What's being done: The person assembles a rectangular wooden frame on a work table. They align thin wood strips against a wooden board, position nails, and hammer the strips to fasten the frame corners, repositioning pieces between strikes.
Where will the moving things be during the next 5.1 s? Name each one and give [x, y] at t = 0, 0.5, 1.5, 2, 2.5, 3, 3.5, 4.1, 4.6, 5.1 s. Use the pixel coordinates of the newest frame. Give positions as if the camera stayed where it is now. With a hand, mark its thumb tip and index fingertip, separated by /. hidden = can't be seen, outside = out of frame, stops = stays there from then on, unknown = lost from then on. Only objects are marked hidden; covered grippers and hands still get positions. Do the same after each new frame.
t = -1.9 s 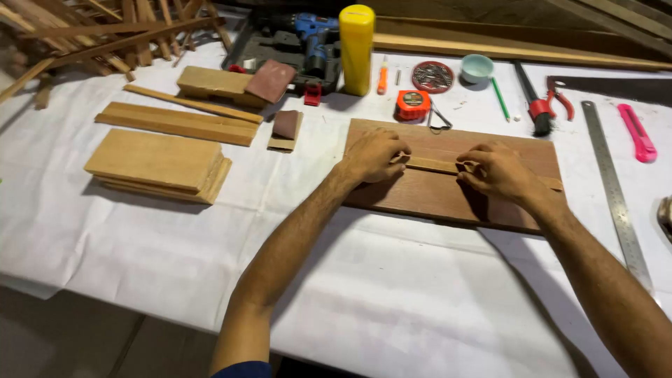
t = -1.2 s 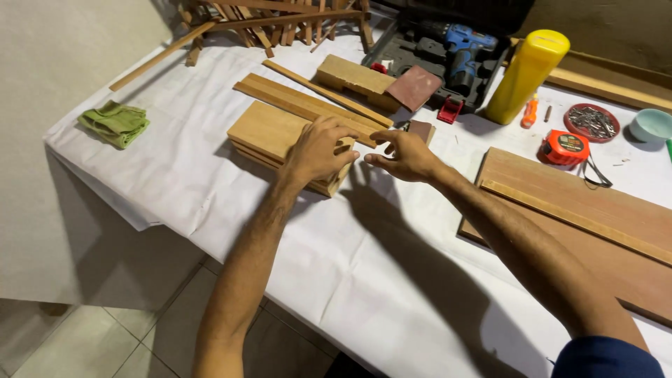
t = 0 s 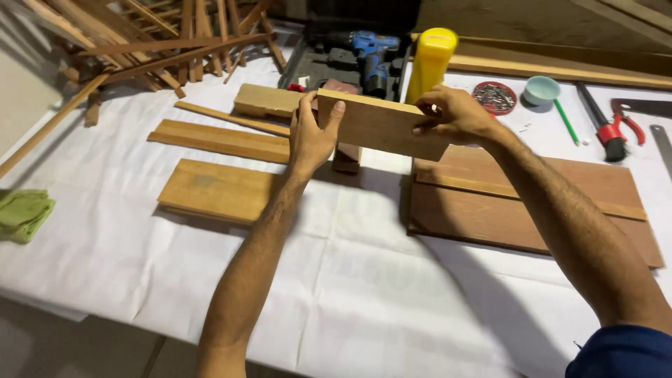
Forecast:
thin wooden strip: [514, 193] [514, 193] [517, 196] [485, 187] [495, 171] [508, 145] [510, 127] [501, 129] [494, 140] [492, 143]
light wooden board: [380, 126] [508, 148] outside outside [669, 204] outside [659, 171] [662, 167] [667, 168] [661, 173]
left hand: [342, 106]/[315, 91] [467, 132]/[446, 116] [604, 221]/[596, 204] [571, 174]/[567, 166] [594, 151]/[597, 135] [595, 138]/[599, 124] [621, 116]/[615, 100] [611, 118]/[608, 109] [603, 120]/[594, 115] [603, 121]/[595, 115]
right hand: [413, 137]/[415, 113] [536, 160]/[543, 137] outside outside [656, 217]/[668, 209] [649, 144]/[652, 133] [618, 134]/[626, 113] [617, 132]/[625, 111] [612, 135]/[620, 115] [608, 139]/[614, 119]

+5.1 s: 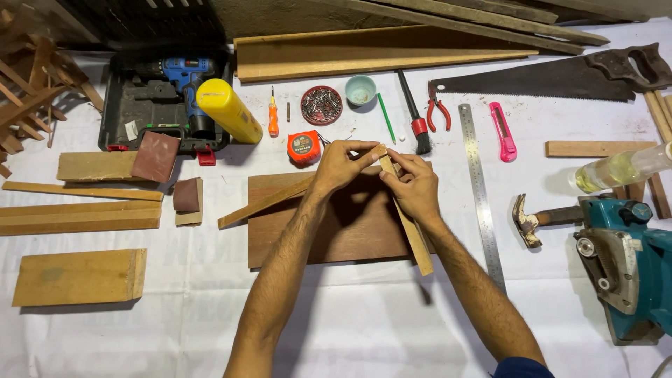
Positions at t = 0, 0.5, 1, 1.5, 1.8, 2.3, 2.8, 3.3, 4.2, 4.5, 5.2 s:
thin wooden strip: [300, 188] [299, 189] [301, 192] [302, 191] [301, 191] [301, 191] [298, 202] stops
light wooden board: [406, 215] [405, 216] [407, 220] [410, 219] [409, 221] [411, 219] [420, 211] [415, 215] [417, 224] stops
small metal nail: hidden hidden hidden hidden hidden hidden hidden hidden hidden [321, 105] [362, 152]
left hand: [378, 157]/[378, 145] [379, 158]/[378, 146] [380, 161]/[378, 149] [382, 160]/[381, 149] [381, 158]/[381, 148] [380, 159]/[379, 148] [378, 178]/[373, 166] [366, 178]/[358, 166] [312, 115]/[309, 107] [321, 110]/[317, 104] [368, 158]/[365, 148]
right hand: [382, 175]/[387, 152] [384, 175]/[391, 149] [385, 171]/[389, 148] [387, 168]/[391, 145] [383, 172]/[384, 146] [384, 177]/[399, 147] [419, 164]/[422, 162] [411, 164]/[418, 156] [324, 115]/[322, 111] [326, 103]/[326, 101] [370, 158]/[370, 156]

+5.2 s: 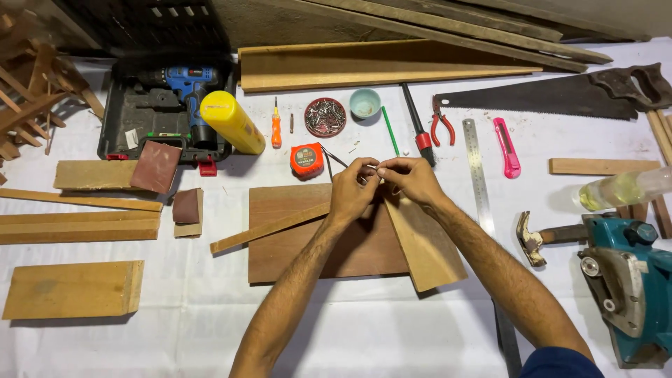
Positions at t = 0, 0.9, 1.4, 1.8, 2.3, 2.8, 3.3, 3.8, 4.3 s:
thin wooden strip: [298, 218] [303, 214] [304, 215] [311, 208] [298, 208] [292, 205] [289, 206] [287, 213] [285, 214]
light wooden board: [424, 239] [422, 227] [411, 231] [407, 241] [403, 244] [403, 247] [400, 249] [393, 252] [393, 253]
small metal nail: [373, 167] hidden hidden hidden hidden hidden hidden [370, 182] [370, 185]
left hand: [379, 174]/[376, 163] [377, 188]/[373, 184] [376, 190]/[371, 186] [380, 177]/[376, 172] [371, 177]/[367, 173] [370, 180]/[365, 175] [370, 180]/[365, 177] [367, 182]/[366, 177] [369, 187]/[369, 182]
right hand: [381, 174]/[380, 171] [417, 213]/[436, 208] [410, 215]/[430, 206] [398, 222]/[409, 173] [377, 206]/[393, 175] [386, 188]/[389, 177] [387, 184]/[387, 179] [377, 187]/[378, 181] [376, 189]/[376, 182]

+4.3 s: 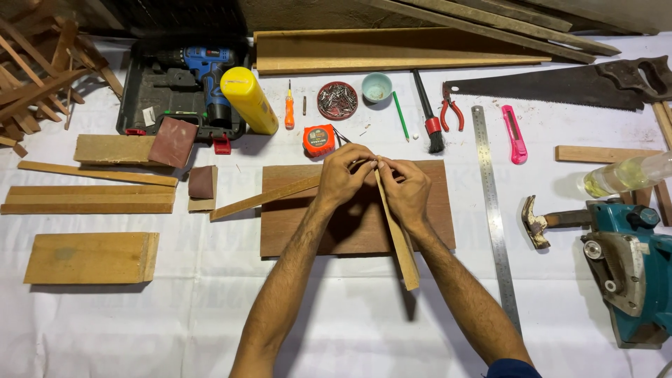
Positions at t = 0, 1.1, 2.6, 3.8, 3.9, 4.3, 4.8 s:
thin wooden strip: [291, 189] [287, 192] [299, 185] [279, 197] [279, 195] [290, 195] [320, 194]
light wooden board: [398, 229] [388, 230] [387, 205] [384, 226] [383, 225] [404, 228] [428, 232]
claw hammer: [552, 219] [552, 219] [561, 205] [403, 176] [403, 176] [413, 176] [426, 176]
left hand: [375, 163]/[375, 157] [370, 169]/[368, 156] [508, 197]/[510, 187] [358, 185]/[360, 166] [358, 183]/[360, 165] [376, 185]/[372, 166] [401, 169]/[400, 155]
right hand: [382, 165]/[382, 158] [382, 169]/[384, 161] [555, 204]/[546, 189] [379, 193]/[403, 175] [380, 195]/[403, 180] [401, 187]/[415, 178] [400, 200]/[413, 179]

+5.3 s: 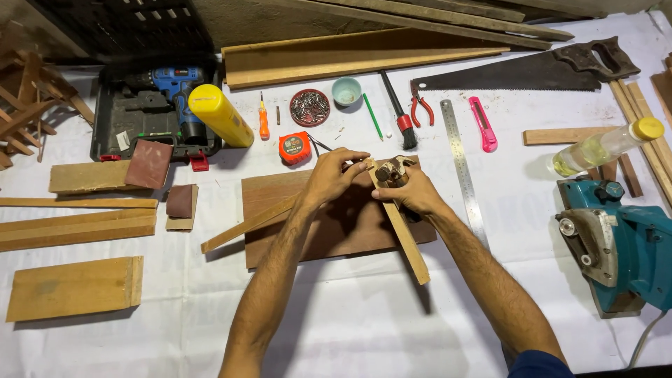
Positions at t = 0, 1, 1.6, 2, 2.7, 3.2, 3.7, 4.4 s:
thin wooden strip: [285, 206] [285, 207] [288, 208] [291, 208] [293, 212] [291, 211] [294, 213] [295, 221]
light wooden board: [400, 226] [401, 224] [404, 224] [411, 223] stops
claw hammer: [393, 176] [396, 177] [400, 176] [435, 154] [410, 155] [405, 162] [414, 159] [407, 160]
left hand: [367, 166]/[368, 156] [367, 165]/[372, 157] [371, 163]/[372, 157] [379, 159]/[380, 155] [383, 163]/[383, 157] [380, 162]/[381, 156] [385, 162]/[384, 157] [387, 166]/[382, 157]
right hand: [375, 197]/[381, 182] [378, 192]/[384, 179] [382, 192]/[388, 178] [421, 165]/[420, 157] [408, 176]/[411, 151] stops

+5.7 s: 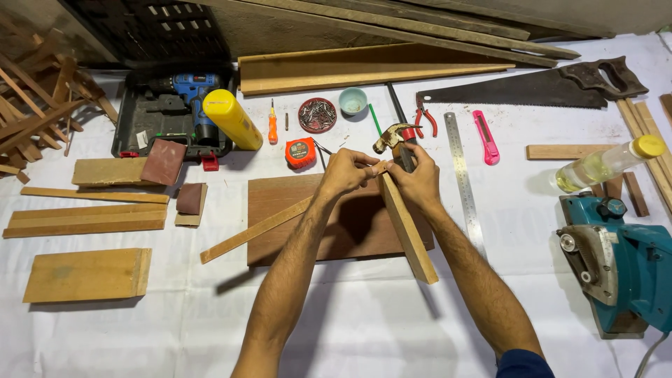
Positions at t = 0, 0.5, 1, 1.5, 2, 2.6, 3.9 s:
claw hammer: [400, 147] [399, 149] [397, 150] [407, 158] [399, 165] stops
left hand: [388, 167]/[376, 167] [383, 167]/[375, 166] [377, 169]/[374, 165] stops
right hand: [388, 163]/[403, 147] [388, 166]/[402, 150] [385, 167]/[399, 148] [405, 173]/[413, 149] [399, 186]/[405, 160] stops

